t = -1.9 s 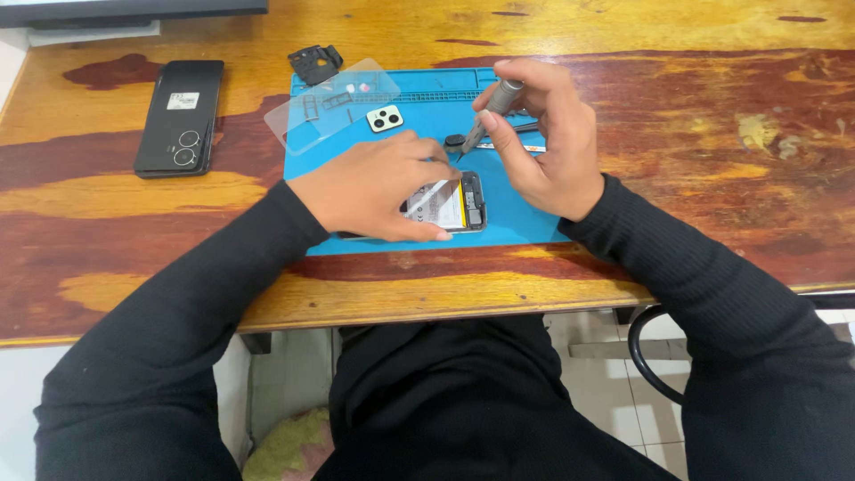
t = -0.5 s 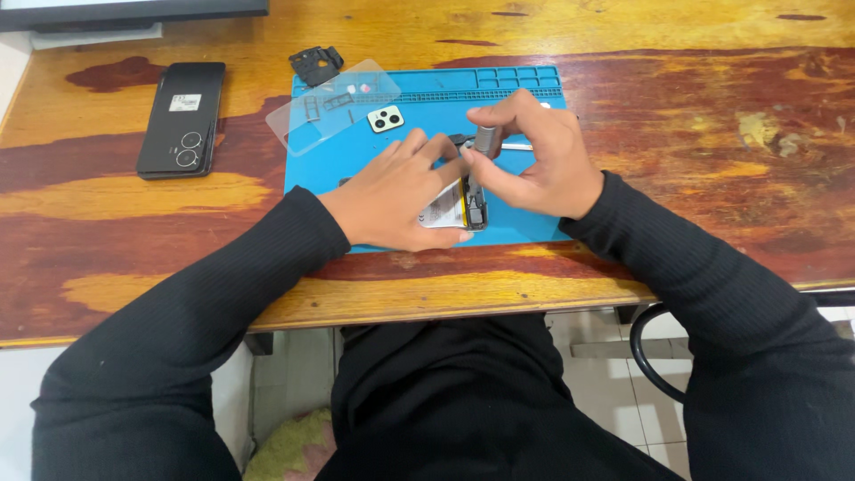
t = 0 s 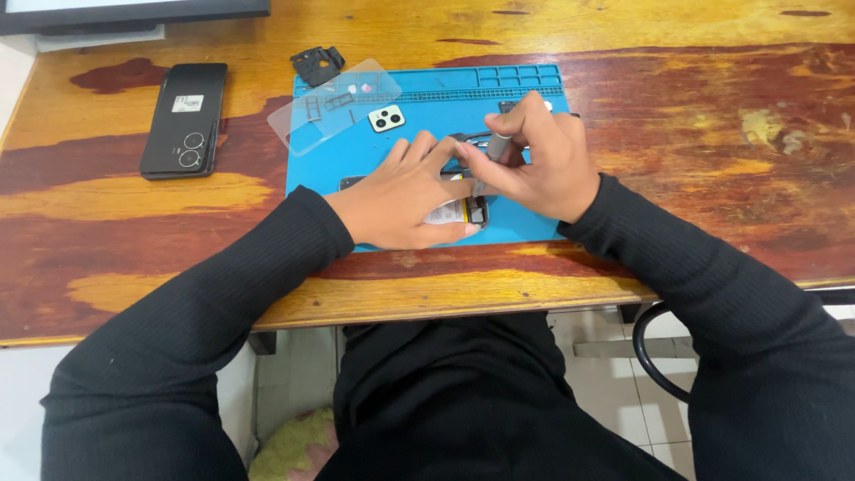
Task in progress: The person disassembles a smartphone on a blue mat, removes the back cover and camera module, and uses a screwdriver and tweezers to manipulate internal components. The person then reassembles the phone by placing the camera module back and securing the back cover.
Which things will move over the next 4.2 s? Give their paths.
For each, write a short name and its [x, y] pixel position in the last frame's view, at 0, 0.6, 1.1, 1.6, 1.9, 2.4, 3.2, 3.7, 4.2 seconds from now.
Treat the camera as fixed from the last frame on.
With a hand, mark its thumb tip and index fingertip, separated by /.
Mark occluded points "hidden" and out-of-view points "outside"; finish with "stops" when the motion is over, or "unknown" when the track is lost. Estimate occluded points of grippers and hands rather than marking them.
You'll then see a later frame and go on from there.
left hand: [469, 237]/[486, 193] [466, 242]/[471, 196] [465, 237]/[488, 192] [466, 194]/[476, 169] [467, 189]/[472, 184] [471, 193]/[476, 183] [471, 192]/[473, 185] [469, 195]/[470, 169] [471, 195]/[479, 177]
right hand: [463, 153]/[503, 129] [470, 157]/[489, 129] [470, 146]/[500, 114] [463, 157]/[491, 133] [466, 160]/[493, 136] [468, 158]/[493, 138] [465, 159]/[498, 138] [464, 171]/[474, 137] [466, 180]/[478, 147]

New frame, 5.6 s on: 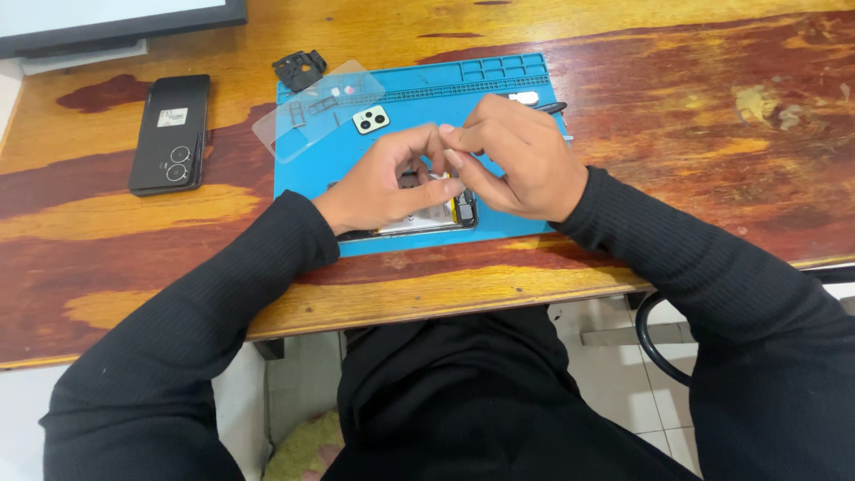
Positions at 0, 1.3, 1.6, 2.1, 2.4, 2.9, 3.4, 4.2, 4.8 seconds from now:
gray precision screwdriver: [457, 159] [461, 157] [461, 157] [475, 159] [477, 162] [478, 162] [482, 154] [482, 151] [489, 158]
left hand: [459, 191]/[454, 171] [456, 210]/[462, 154] [455, 216]/[459, 174] [449, 191]/[437, 183] [455, 223]/[462, 196] [455, 225]/[462, 202] [453, 224]/[462, 200] [453, 225]/[462, 201] [464, 189]/[477, 176]
right hand: [447, 149]/[454, 140] [451, 149]/[468, 138] [451, 149]/[468, 138] [463, 131]/[479, 126] [465, 131]/[486, 131] [467, 127]/[488, 128] [470, 116]/[490, 116] [470, 110]/[490, 111] [470, 116]/[509, 135]

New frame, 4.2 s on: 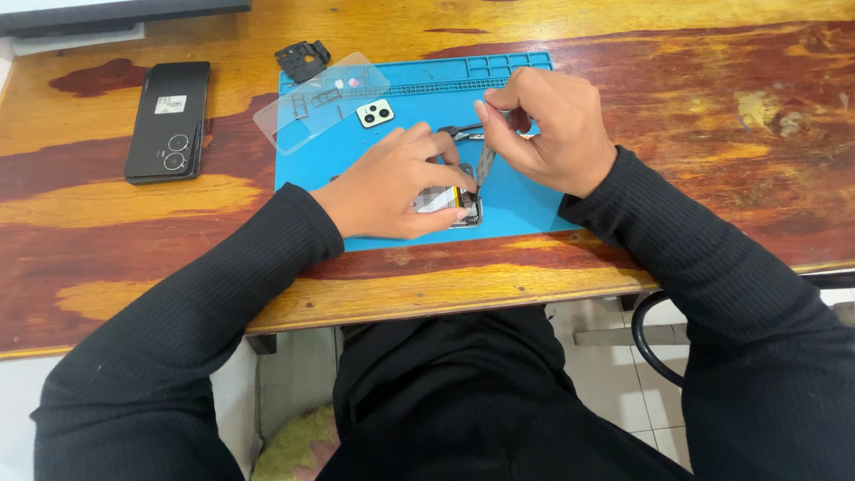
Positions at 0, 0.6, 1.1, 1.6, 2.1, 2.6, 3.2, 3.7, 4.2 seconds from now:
gray precision screwdriver: [492, 146] [499, 153] [499, 157] [498, 160] [498, 162] [502, 152] [493, 146] [482, 134] [470, 144]
left hand: [459, 220]/[468, 196] [473, 183]/[485, 171] [470, 166]/[476, 166] [474, 182]/[491, 155] [471, 184]/[459, 170] [472, 189]/[478, 171] [461, 170]/[466, 164] [468, 166]/[472, 151] [472, 166]/[451, 159]
right hand: [480, 104]/[501, 105] [481, 109]/[520, 130] [481, 117]/[525, 139] [480, 122]/[522, 142] [479, 125]/[521, 142] [492, 108]/[531, 135] [478, 106]/[522, 132] [462, 106]/[500, 116] [450, 131]/[471, 123]

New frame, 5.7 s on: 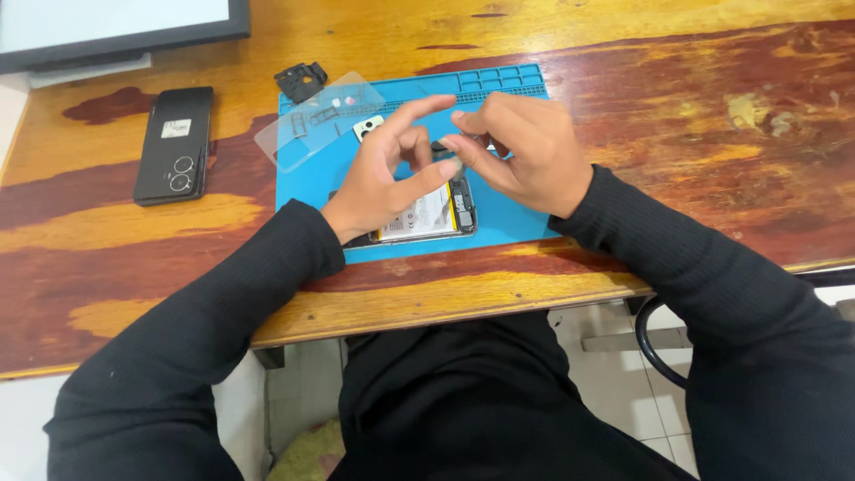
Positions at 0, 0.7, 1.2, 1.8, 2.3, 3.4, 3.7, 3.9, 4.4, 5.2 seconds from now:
left hand: [448, 175]/[449, 111] [461, 180]/[461, 151] [462, 175]/[469, 167] [467, 175]/[465, 168] [456, 149]/[473, 143] [463, 171]/[454, 158] [464, 179]/[444, 123] [471, 174]/[421, 170] [472, 197]/[465, 162] [345, 258]/[354, 187]
right hand: [449, 143]/[465, 125] [457, 129]/[475, 116] [460, 127]/[481, 115] [458, 128]/[482, 115] [465, 119]/[481, 108] [456, 134]/[470, 118] [454, 135]/[471, 119] [456, 135]/[473, 121] [456, 143]/[469, 126] [464, 130]/[472, 97]

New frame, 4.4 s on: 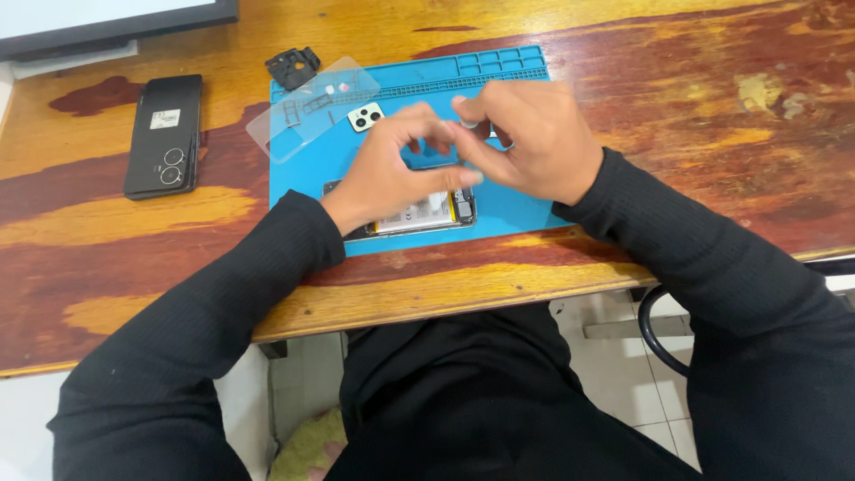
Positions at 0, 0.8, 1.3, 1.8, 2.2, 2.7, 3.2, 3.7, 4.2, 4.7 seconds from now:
gray precision screwdriver: [468, 139] [471, 118] [451, 132] [450, 132] [445, 132] [420, 142] [436, 143] stops
opened smartphone with exposed battery: [399, 203] [400, 205] [464, 199] stops
left hand: [472, 187]/[464, 150] [342, 251]/[350, 178] [418, 241]/[417, 170] [426, 241]/[420, 171] [428, 239]/[416, 170] [436, 163]/[426, 129] [449, 180]/[435, 140] [448, 180]/[391, 151] [444, 181]/[424, 87] [448, 181]/[422, 151]
right hand: [454, 130]/[467, 112] [463, 116]/[471, 81] [455, 129]/[458, 93] [453, 132]/[448, 99] [445, 124]/[431, 91] [410, 136]/[395, 114] [420, 136]/[420, 113] stops

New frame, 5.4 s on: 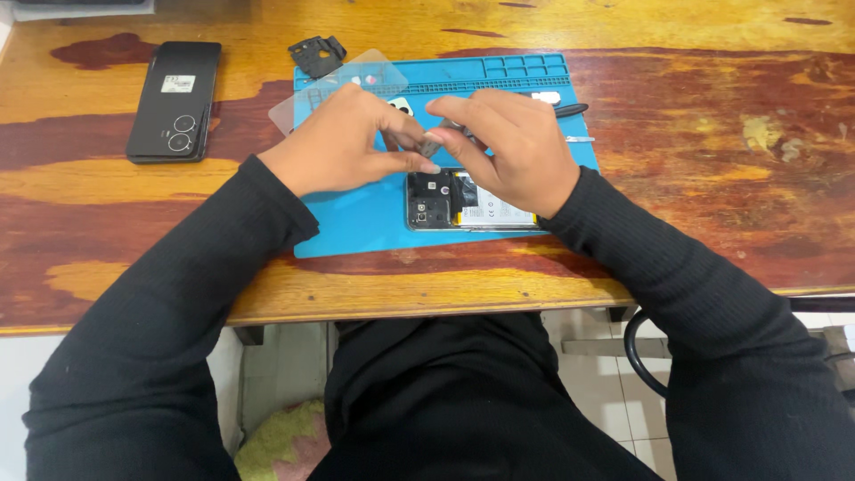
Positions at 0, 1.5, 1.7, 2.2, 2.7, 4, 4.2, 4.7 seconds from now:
gray precision screwdriver: [438, 139] [421, 144] [420, 144] [423, 143] [430, 146] [418, 161] [414, 162] [412, 164]
left hand: [427, 170]/[430, 150] [421, 171]/[390, 129] [421, 171]/[361, 143] [427, 173]/[389, 140] [417, 199]/[410, 190] [419, 192]/[429, 186] [414, 207]/[417, 170] [416, 190]/[406, 182]
right hand: [437, 133]/[439, 110] [406, 141]/[409, 113] [404, 140]/[411, 113] [403, 144]/[411, 114] [427, 114]/[432, 104] [405, 158]/[407, 134] [400, 162]/[397, 130] [405, 156]/[402, 137]

